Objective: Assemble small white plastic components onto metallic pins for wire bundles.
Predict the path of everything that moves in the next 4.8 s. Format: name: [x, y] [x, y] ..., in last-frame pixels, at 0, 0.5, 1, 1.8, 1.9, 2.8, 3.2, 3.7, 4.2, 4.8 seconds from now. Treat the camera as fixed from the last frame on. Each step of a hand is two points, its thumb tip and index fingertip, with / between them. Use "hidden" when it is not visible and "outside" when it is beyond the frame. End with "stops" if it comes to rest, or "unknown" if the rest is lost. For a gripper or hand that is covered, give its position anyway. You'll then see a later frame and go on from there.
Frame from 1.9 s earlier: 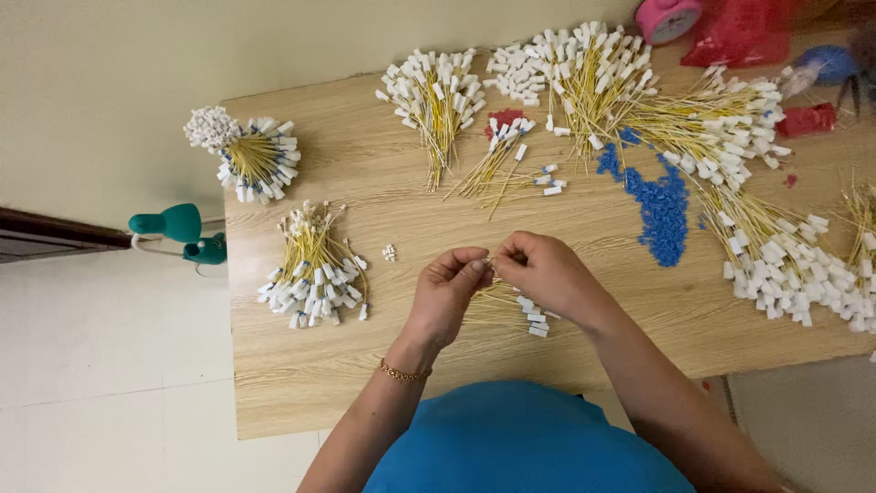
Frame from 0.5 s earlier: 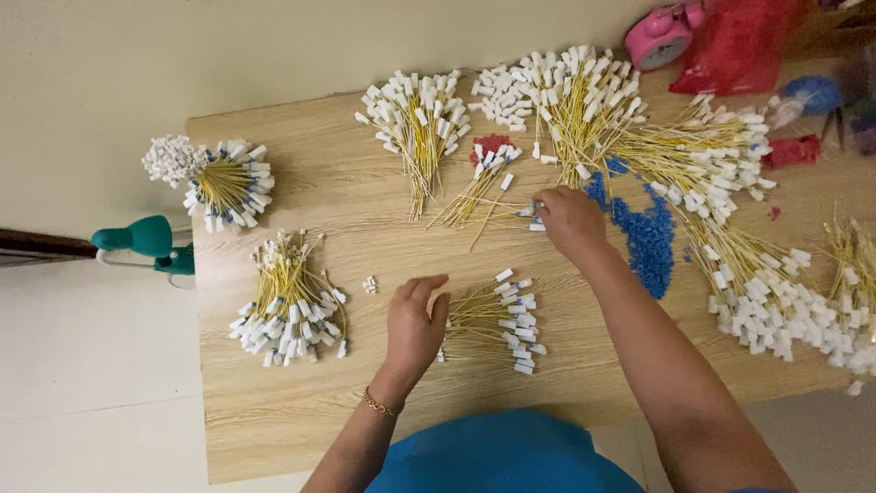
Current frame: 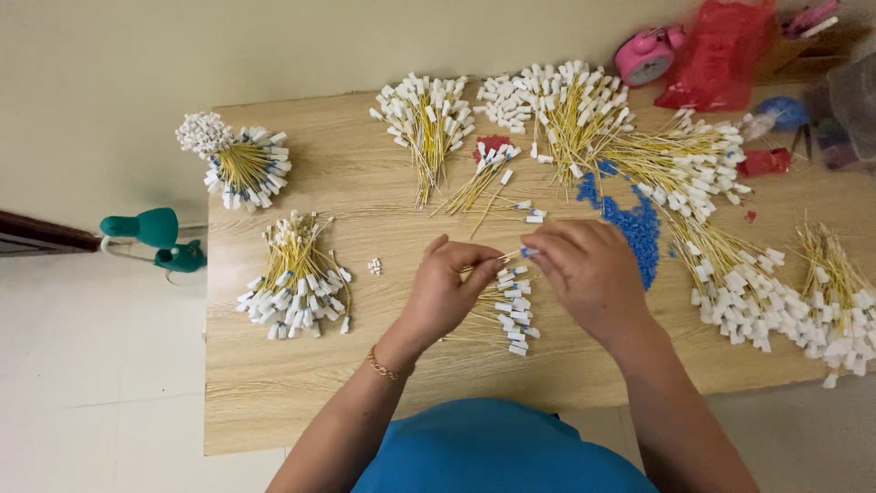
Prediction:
yellow wire with white connector: [504, 257] [481, 276] [493, 273] [501, 288] [497, 292] [527, 295] [529, 300] [524, 291] stops
left hand: [498, 267]/[499, 262] [474, 280]/[475, 278] [464, 274]/[470, 269] [466, 285]/[469, 286] [466, 292]/[468, 294] [395, 285]/[397, 268] [419, 281]/[416, 278] [458, 272]/[463, 262] [474, 287]/[478, 275] [469, 281]/[480, 272]
right hand: [532, 256]/[530, 240] [488, 279]/[489, 268] [493, 278]/[493, 279] [486, 291]/[488, 287] [484, 294]/[486, 291] [495, 292]/[497, 294] [496, 296]/[500, 300] [493, 287]/[497, 290] [498, 288]/[502, 289] [500, 289]/[505, 290]

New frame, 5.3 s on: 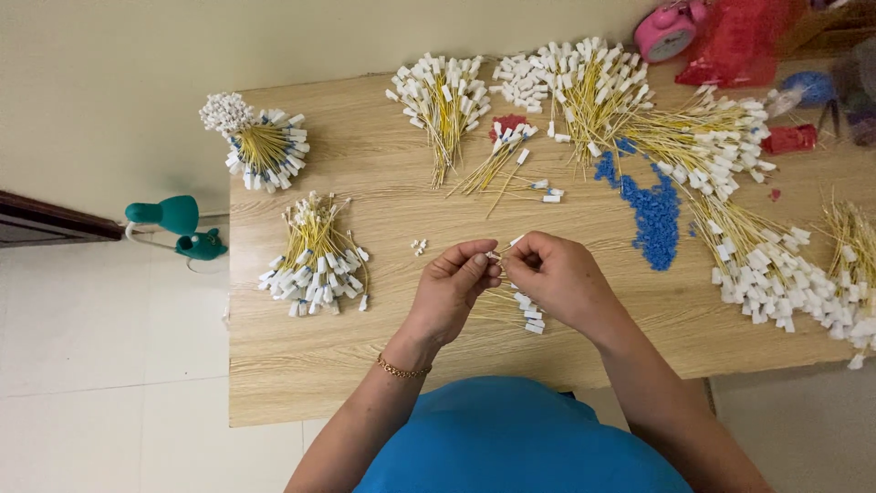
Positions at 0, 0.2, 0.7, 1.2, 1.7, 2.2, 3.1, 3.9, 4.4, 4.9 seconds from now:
yellow wire with white connector: [539, 266] [540, 266] [552, 274] [557, 275] [541, 274] [532, 276] [525, 273] [499, 283] hidden hidden
yellow wire with white connector: hidden hidden hidden hidden hidden hidden hidden hidden [512, 191] [514, 248]
left hand: [480, 258]/[491, 247] [482, 260]/[493, 248] [486, 263]/[497, 253] [488, 263]/[497, 255] [489, 262]/[496, 257] [480, 264]/[487, 260] [475, 263]/[482, 259] [462, 286]/[462, 280] [463, 270]/[462, 256] [522, 254]/[520, 247]
right hand: [508, 264]/[514, 266] [509, 264]/[514, 266] [508, 269]/[518, 266] [510, 269]/[522, 266] [508, 262]/[512, 264] [498, 262]/[501, 267] [494, 262]/[499, 271] [534, 186]/[535, 183] [531, 191]/[526, 186] [548, 243]/[547, 232]

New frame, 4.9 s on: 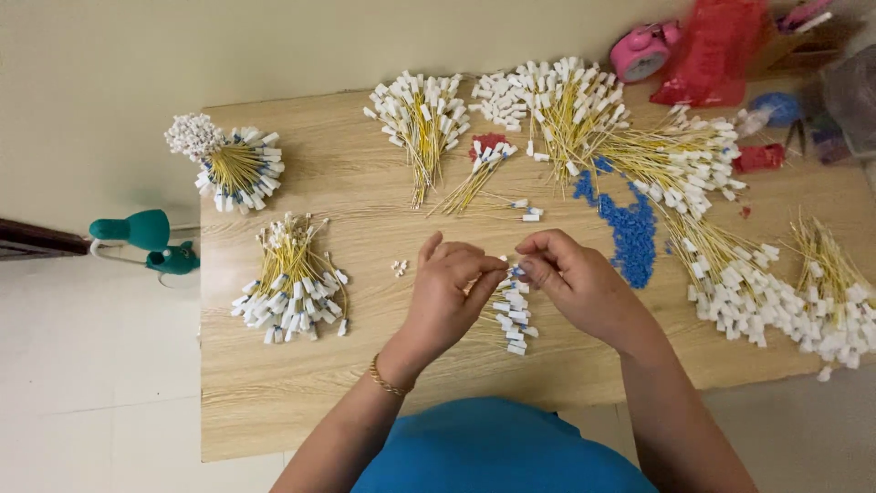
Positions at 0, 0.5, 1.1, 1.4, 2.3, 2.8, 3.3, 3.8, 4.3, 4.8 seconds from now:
yellow wire with white connector: [493, 270] [467, 278] [486, 275] [495, 280] [509, 280] stops
left hand: [501, 276]/[499, 269] [467, 283]/[469, 281] [452, 273]/[464, 272] [457, 276]/[465, 272] [453, 273]/[459, 268] [456, 278]/[460, 265] [460, 284]/[464, 281] [455, 274]/[462, 280] stops
right hand: [526, 264]/[525, 252] [506, 270]/[512, 254] [489, 280]/[490, 280] [487, 283]/[490, 282] [487, 278]/[486, 279] [487, 281]/[485, 289] [485, 286]/[486, 289] [479, 279]/[480, 276] stops

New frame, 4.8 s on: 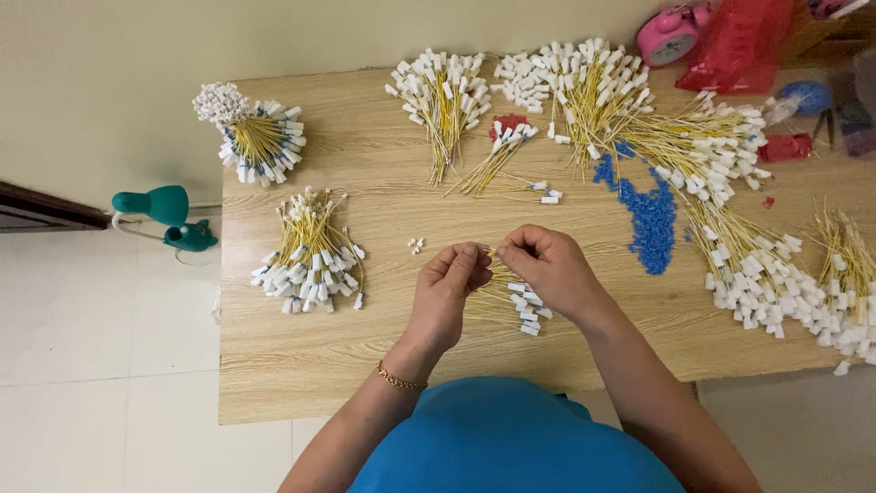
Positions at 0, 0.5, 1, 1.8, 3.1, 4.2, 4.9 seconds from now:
yellow wire with white connector: [530, 259] [529, 269] [535, 276] [535, 268] [535, 267] [496, 290] hidden
yellow wire with white connector: [521, 200] [521, 200] [521, 200] [521, 200] [521, 200] [519, 214] [514, 245]
left hand: [468, 250]/[483, 255] [464, 267]/[472, 269] [415, 253]/[412, 250] [463, 243]/[470, 237] [476, 252]/[483, 243] [455, 292]/[454, 281] [519, 252]/[518, 244]
right hand: [502, 251]/[501, 258] [502, 271]/[504, 272] [505, 274]/[508, 281] [507, 263]/[512, 268] [505, 262]/[514, 264] [548, 224]/[544, 211] [538, 257]/[537, 240]

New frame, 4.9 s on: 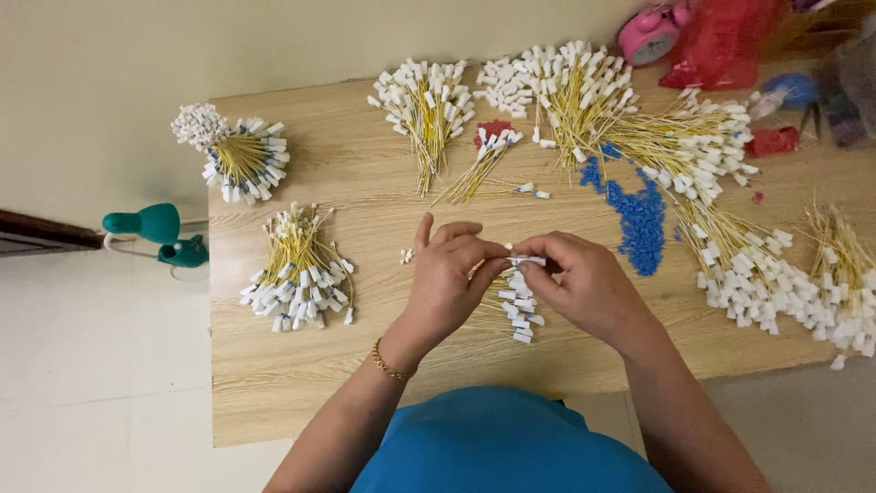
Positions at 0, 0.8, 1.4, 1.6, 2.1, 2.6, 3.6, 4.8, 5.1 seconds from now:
yellow wire with white connector: [498, 259] [485, 266] [503, 264] [511, 265] [516, 265] [513, 268] [521, 286] stops
left hand: [503, 265]/[502, 257] [475, 271]/[477, 270] [465, 263]/[471, 263] [462, 261]/[471, 263] [469, 262]/[473, 259] [461, 260]/[468, 263] [411, 274]/[405, 269] [468, 275]/[477, 273] [468, 273]/[479, 275]
right hand: [523, 270]/[521, 252] [490, 267]/[491, 260] [493, 267]/[493, 265] [485, 267]/[488, 262] [491, 263]/[491, 265] [484, 267]/[487, 265] [493, 284]/[497, 288] [496, 277]/[501, 279] [493, 276]/[497, 281]

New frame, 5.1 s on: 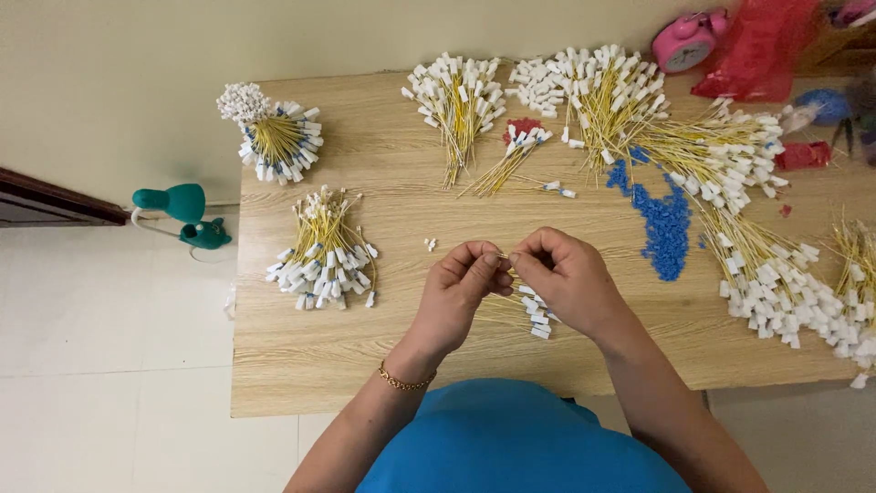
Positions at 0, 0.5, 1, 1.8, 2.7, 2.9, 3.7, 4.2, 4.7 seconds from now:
yellow wire with white connector: [545, 267] [546, 266] [546, 267] [545, 267] [546, 271] [546, 270] [532, 276] [500, 286] hidden
yellow wire with white connector: [541, 186] [541, 186] [541, 186] [541, 186] [541, 186] [541, 186] [541, 186] [540, 198] [533, 219]
left hand: [491, 255]/[502, 258] [481, 253]/[494, 243] [486, 256]/[495, 245] [487, 257]/[496, 248] [491, 261]/[498, 253] [489, 261]/[497, 251] [485, 271]/[490, 266] [461, 290]/[460, 276] [512, 248]/[505, 217]
right hand: [516, 259]/[519, 265] [518, 257]/[522, 266] [519, 259]/[522, 266] [518, 261]/[524, 266] [519, 263]/[525, 266] [518, 262]/[529, 265] [509, 268]/[517, 267] [561, 215]/[565, 207] [554, 233]/[558, 220]

